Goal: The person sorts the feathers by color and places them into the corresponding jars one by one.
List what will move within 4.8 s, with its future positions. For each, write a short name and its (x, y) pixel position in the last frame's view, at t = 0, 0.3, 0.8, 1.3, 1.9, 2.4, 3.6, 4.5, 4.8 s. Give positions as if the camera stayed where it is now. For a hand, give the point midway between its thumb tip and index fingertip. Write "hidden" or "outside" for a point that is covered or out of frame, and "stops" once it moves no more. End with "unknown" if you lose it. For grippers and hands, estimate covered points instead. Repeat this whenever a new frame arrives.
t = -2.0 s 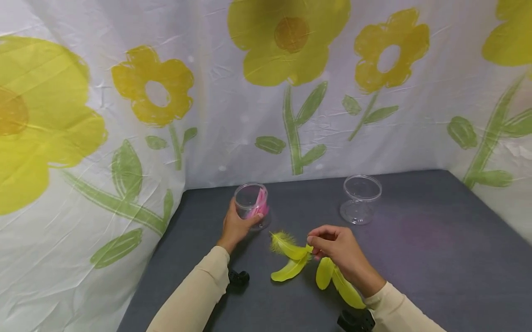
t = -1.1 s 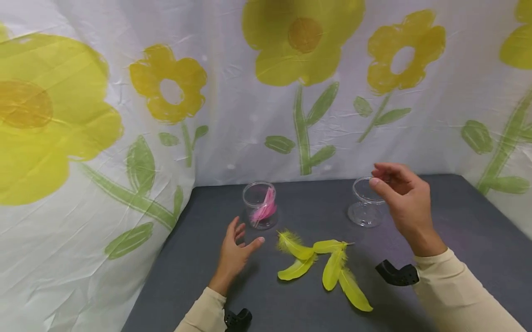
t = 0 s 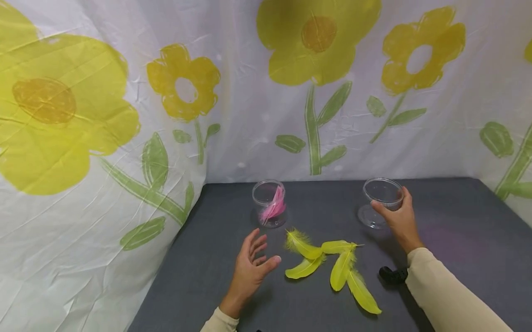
clear plastic jar: (379, 203) (379, 203) (391, 212) (401, 232) (405, 243) stops
fluffy yellow feather: (303, 246) (303, 246) (303, 246) (303, 246) (303, 246) (304, 247) (317, 234) (383, 221) (402, 221)
left hand: (264, 240) (265, 240) (270, 239) (273, 235) (277, 224) (282, 230) (291, 221) (351, 208) (367, 207)
right hand: (385, 194) (383, 194) (393, 204) (403, 223) (409, 234) stops

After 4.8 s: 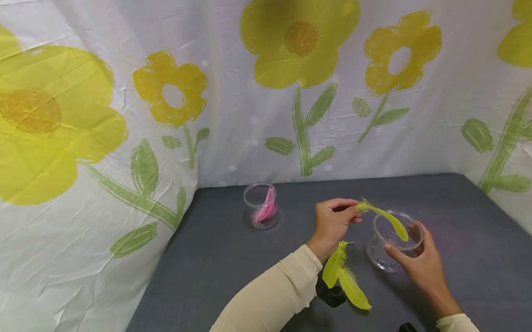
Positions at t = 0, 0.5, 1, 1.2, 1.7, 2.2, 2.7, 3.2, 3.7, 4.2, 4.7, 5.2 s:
fluffy yellow feather: (387, 217) (401, 227) (398, 229) (392, 235) (387, 235) stops
curved yellow feather: (295, 267) (295, 267) (295, 267) (295, 267) (295, 267) (295, 267) (295, 267) (295, 267) (295, 272) (296, 270) (290, 262) (310, 243)
left hand: (354, 205) (373, 218) (376, 222) (378, 224) (371, 224) (335, 213) (298, 226) (274, 254) (274, 266) (279, 268) (278, 257) (295, 235)

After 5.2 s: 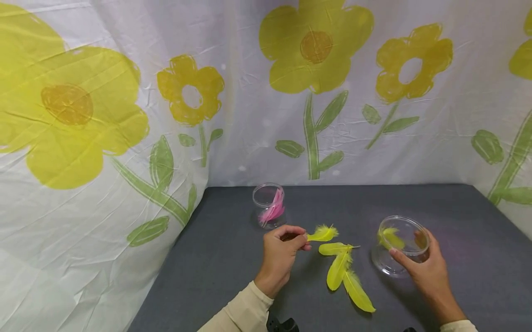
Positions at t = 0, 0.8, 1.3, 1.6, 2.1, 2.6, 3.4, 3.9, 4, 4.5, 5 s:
curved yellow feather: (322, 234) (393, 227) (405, 237) (405, 241) (403, 244) hidden hidden hidden hidden hidden hidden
left hand: (303, 234) (367, 219) (383, 227) (388, 229) (392, 229) (379, 214) (321, 219) (315, 240) stops

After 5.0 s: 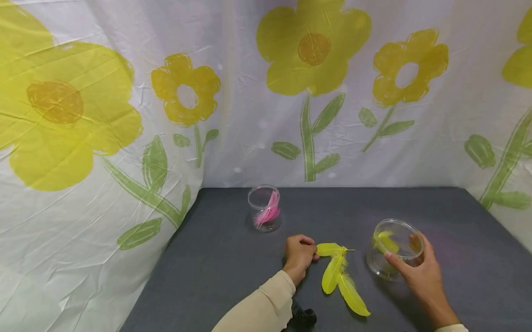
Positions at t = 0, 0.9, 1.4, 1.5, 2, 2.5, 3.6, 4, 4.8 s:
short yellow feather: (331, 249) (335, 222) (370, 218) (378, 218) (398, 234) (401, 246) hidden hidden hidden
left hand: (311, 246) (318, 217) (345, 211) (351, 212) (373, 225) (385, 234) (343, 235) (342, 242) (343, 247)

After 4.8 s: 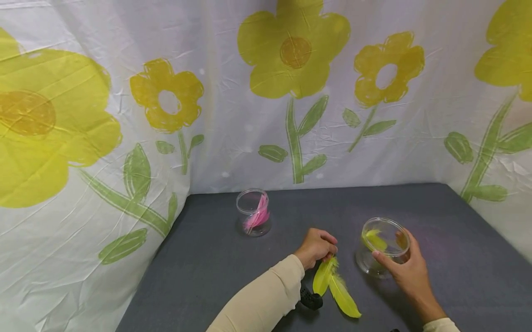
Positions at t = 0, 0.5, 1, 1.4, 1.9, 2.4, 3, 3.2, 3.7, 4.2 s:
yellow feather: (323, 276) (326, 274) (337, 270) (340, 260) (340, 241) (352, 212) (374, 216) (378, 223) (383, 234) (379, 246)
left hand: (332, 247) (329, 242) (321, 238) (319, 233) (317, 218) (322, 200) (346, 203) (351, 208) (364, 220) (365, 223)

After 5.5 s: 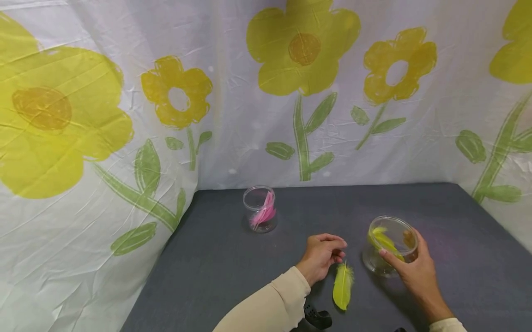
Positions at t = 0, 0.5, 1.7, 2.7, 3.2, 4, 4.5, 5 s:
left hand: (341, 242) (330, 263) (334, 304) (341, 293) (324, 252) (324, 241) (325, 249) (325, 253)

